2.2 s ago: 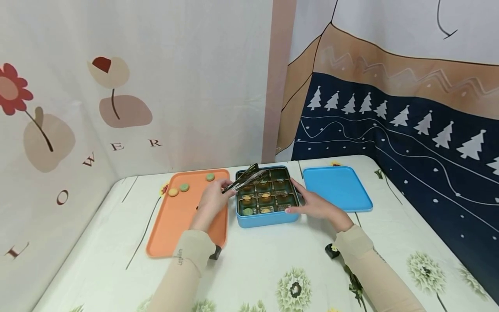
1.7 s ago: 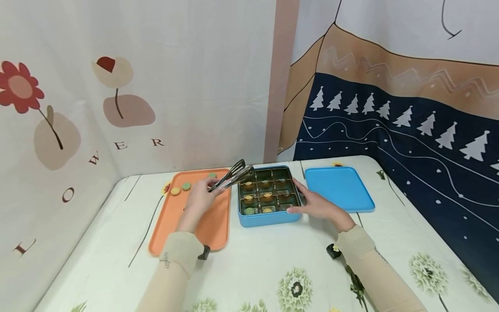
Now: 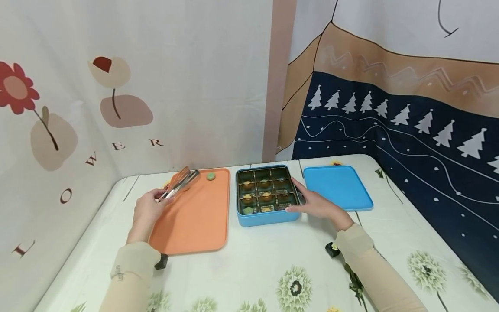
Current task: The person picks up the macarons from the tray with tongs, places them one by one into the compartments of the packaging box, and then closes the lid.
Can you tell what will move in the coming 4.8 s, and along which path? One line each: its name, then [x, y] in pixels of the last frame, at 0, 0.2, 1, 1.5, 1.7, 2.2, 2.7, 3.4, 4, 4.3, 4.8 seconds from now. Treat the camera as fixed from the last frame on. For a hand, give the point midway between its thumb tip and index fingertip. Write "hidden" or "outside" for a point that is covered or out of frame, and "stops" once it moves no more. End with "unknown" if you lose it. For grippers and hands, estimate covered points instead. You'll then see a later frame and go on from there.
metal tongs: [178, 185] [176, 186] [178, 189] [178, 190] [178, 189] [183, 188] [190, 189] [202, 189] [216, 190] [221, 189] [238, 190]
green macaron: [186, 185] [186, 185] [186, 185] [187, 185] [188, 183] [193, 181] [201, 182] [213, 181] [226, 182] [233, 182] [250, 184]
left hand: [161, 195] [159, 197] [160, 202] [160, 204] [161, 202] [165, 200] [172, 201] [184, 200] [198, 200] [203, 200] [218, 200]

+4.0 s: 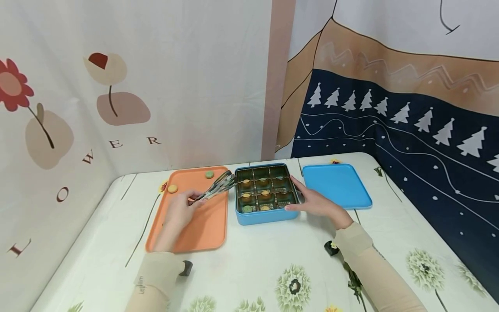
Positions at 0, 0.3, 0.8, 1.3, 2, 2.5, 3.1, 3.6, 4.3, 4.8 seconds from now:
metal tongs: [214, 188] [220, 188] [237, 188] [256, 192] [265, 196] [265, 197] [266, 197] [265, 196] [256, 188] [221, 177]
green macaron: [225, 180] [231, 181] [249, 182] [272, 188] [282, 195] [283, 195] [283, 195] [283, 205] stops
left hand: [197, 198] [202, 198] [217, 198] [236, 200] [246, 202] [247, 204] [246, 204] [246, 203] [237, 198] [205, 188]

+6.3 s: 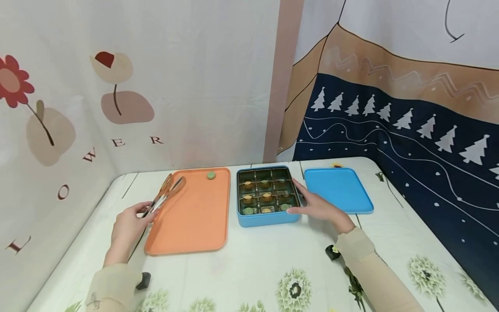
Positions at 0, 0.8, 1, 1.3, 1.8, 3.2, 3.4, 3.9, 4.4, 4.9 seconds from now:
metal tongs: [164, 195] [164, 198] [165, 197] [170, 194] [186, 189] [242, 183] [248, 183] [257, 186] [259, 187] [261, 188]
yellow macaron: [173, 188] [174, 188] [177, 186] [184, 182] [202, 178] [258, 176] [265, 177] [275, 181] [277, 183] [283, 196]
left hand: [146, 208] [146, 210] [146, 210] [151, 208] [166, 204] [220, 194] [226, 194] [236, 195] [238, 196] [238, 198]

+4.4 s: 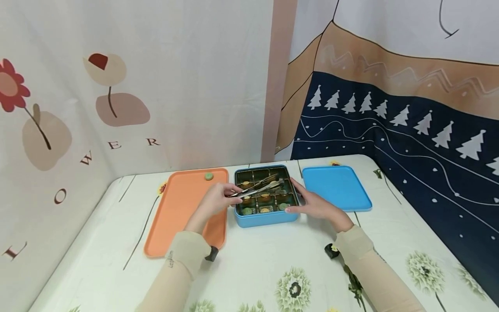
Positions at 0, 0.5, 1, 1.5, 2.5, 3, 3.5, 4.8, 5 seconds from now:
metal tongs: [257, 187] [259, 188] [252, 184] [227, 177] [201, 177] [198, 179] [196, 182] [199, 187] [201, 185]
yellow macaron: [275, 183] [282, 195] stops
left hand: [236, 197] [236, 198] [231, 195] [208, 190] [184, 190] [181, 192] [180, 195] [181, 201] [182, 199]

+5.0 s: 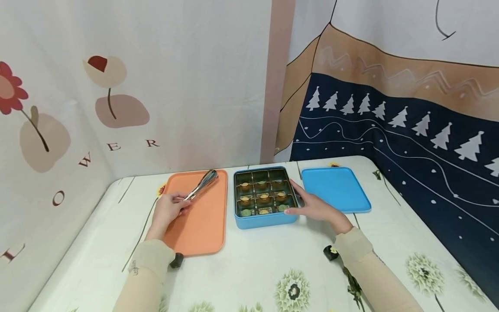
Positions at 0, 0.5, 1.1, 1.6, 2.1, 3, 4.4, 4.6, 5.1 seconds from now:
metal tongs: [200, 185] [212, 177] [236, 172] [253, 173] [260, 175] [262, 176] [227, 179] [217, 182] [191, 192]
green macaron: [211, 176] [223, 168] [248, 164] [265, 166] [272, 170] [277, 182] stops
left hand: [181, 199] [193, 191] [214, 185] [231, 185] [237, 186] [240, 186] [206, 193] [196, 196] [170, 207]

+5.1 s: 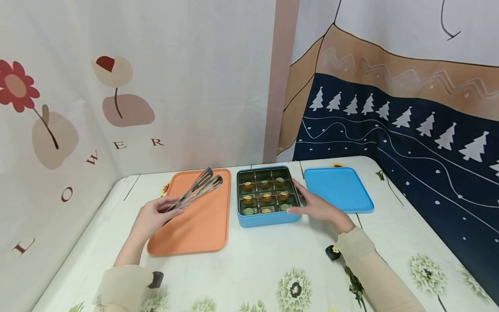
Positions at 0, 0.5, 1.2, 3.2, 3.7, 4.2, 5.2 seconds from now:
metal tongs: [195, 190] [167, 209] [164, 220] [154, 226] stops
blue square box lid: [338, 189] [338, 189] [338, 189] [339, 196] [352, 200] [330, 193] hidden
left hand: [174, 204] [149, 222] [145, 224] [315, 213] [315, 214] [288, 205] unknown

